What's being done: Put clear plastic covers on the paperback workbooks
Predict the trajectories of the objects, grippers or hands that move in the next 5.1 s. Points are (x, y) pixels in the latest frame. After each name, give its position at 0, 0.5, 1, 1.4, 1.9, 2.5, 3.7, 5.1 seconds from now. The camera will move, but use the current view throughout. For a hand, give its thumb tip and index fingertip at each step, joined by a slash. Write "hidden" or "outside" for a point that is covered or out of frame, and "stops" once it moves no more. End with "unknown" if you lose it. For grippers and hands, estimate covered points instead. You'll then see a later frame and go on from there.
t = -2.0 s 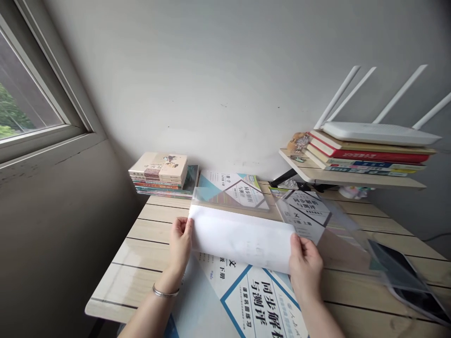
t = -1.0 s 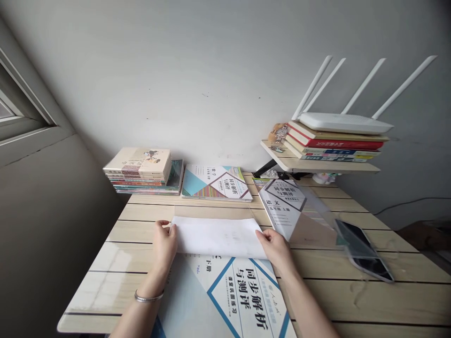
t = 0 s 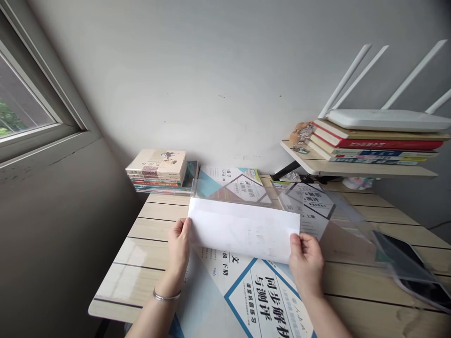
clear plastic book cover: (245, 220) (243, 225) (239, 219) (237, 223) (236, 219) (234, 213) (242, 219) (241, 213)
left hand: (190, 219)/(192, 230) (191, 220)/(186, 235) (193, 220)/(192, 229) (191, 221)/(191, 230) (190, 220)/(190, 228) (190, 217)/(188, 227) (187, 218)/(186, 229) (190, 214)/(188, 220)

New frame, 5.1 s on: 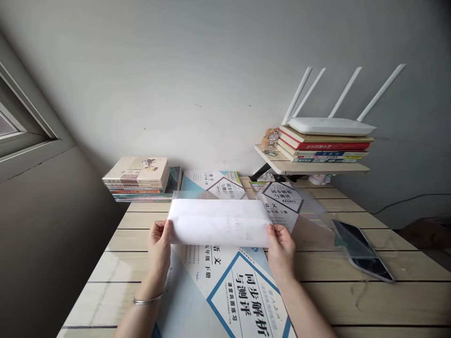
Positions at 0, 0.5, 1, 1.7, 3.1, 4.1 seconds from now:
left hand: (170, 221)/(169, 227) (173, 222)/(167, 216) (175, 219)/(171, 215) (175, 210)/(172, 218) (185, 214)/(180, 211) (213, 240)/(210, 220)
right hand: (269, 226)/(269, 232) (264, 225)/(268, 224) (264, 222)/(265, 230) (261, 217)/(260, 218) (251, 222)/(256, 216) (230, 248)/(222, 228)

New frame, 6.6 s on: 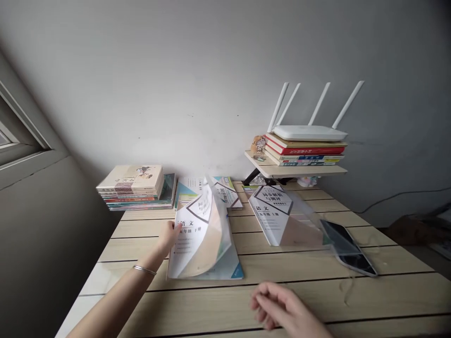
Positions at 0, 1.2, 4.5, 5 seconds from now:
Chinese paperback workbook: (204, 239) (206, 239) (200, 239) (190, 239)
clear plastic book cover: (204, 235) (206, 234) (170, 227) (163, 225)
left hand: (186, 218)/(181, 223) (199, 195)/(203, 190) (177, 267)/(177, 259) (170, 260)/(166, 261)
right hand: (256, 282)/(256, 296) (217, 197)/(203, 196) (187, 185)/(192, 185) (180, 233)/(176, 222)

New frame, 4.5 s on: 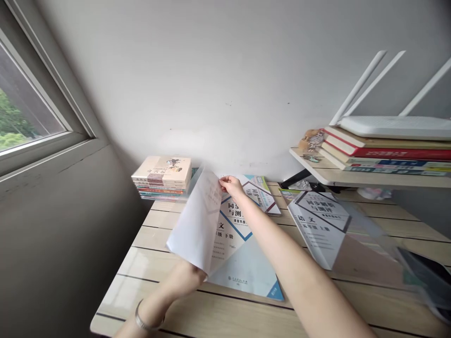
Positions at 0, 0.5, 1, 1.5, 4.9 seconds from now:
clear plastic book cover: (199, 223) (194, 223) (199, 222) (197, 221) (202, 236)
left hand: (207, 269)/(206, 260) (202, 262)/(195, 260) (203, 270)/(197, 264) (206, 270)/(202, 270) unknown
right hand: (217, 180)/(221, 181) (213, 235)/(209, 222) (210, 280)/(200, 263) (209, 282)/(198, 269) (213, 179)/(215, 183)

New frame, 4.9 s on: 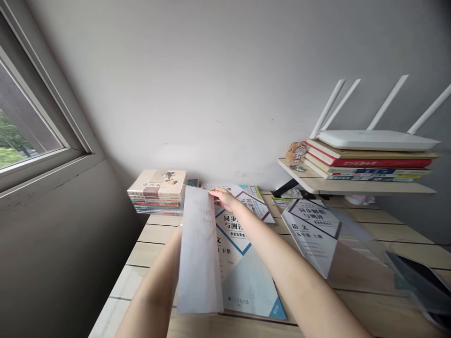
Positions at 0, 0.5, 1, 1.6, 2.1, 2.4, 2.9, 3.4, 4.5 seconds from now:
Chinese paperback workbook: (229, 258) (228, 257) (228, 257) (224, 262) (228, 261) (230, 262) (229, 261) (236, 257) (243, 265)
clear plastic book cover: (199, 250) (198, 249) (190, 238) (187, 242) (192, 239) (195, 239) (192, 239) (238, 254) (245, 265)
right hand: (208, 192)/(210, 195) (204, 192)/(209, 195) (212, 192)/(215, 195) (212, 303)/(207, 271) (209, 302)/(201, 282) (212, 304)/(201, 289) (213, 310)/(198, 292) (282, 259)/(262, 255) (258, 240)/(260, 246)

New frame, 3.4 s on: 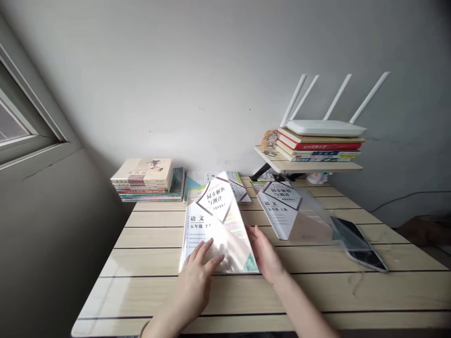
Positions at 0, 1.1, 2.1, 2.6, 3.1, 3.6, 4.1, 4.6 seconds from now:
Chinese paperback workbook: (217, 230) (224, 237) (224, 264) (229, 251) (225, 241) (219, 244) stops
clear plastic book cover: (218, 227) (225, 237) (225, 263) (230, 251) (226, 241) (221, 244) stops
left hand: (206, 273)/(223, 254) (198, 225)/(189, 219) (183, 245)/(184, 232) (192, 229)/(190, 218) (199, 221)/(198, 227) (188, 231)/(189, 217) (203, 240)/(198, 225) (188, 222)/(186, 217)
right hand: (254, 226)/(239, 226) (236, 216)/(237, 220) (241, 236)/(234, 234) (252, 228)/(246, 224) (239, 217)/(235, 215) (230, 224)/(230, 223) (231, 224)/(231, 224) (235, 223)/(238, 224)

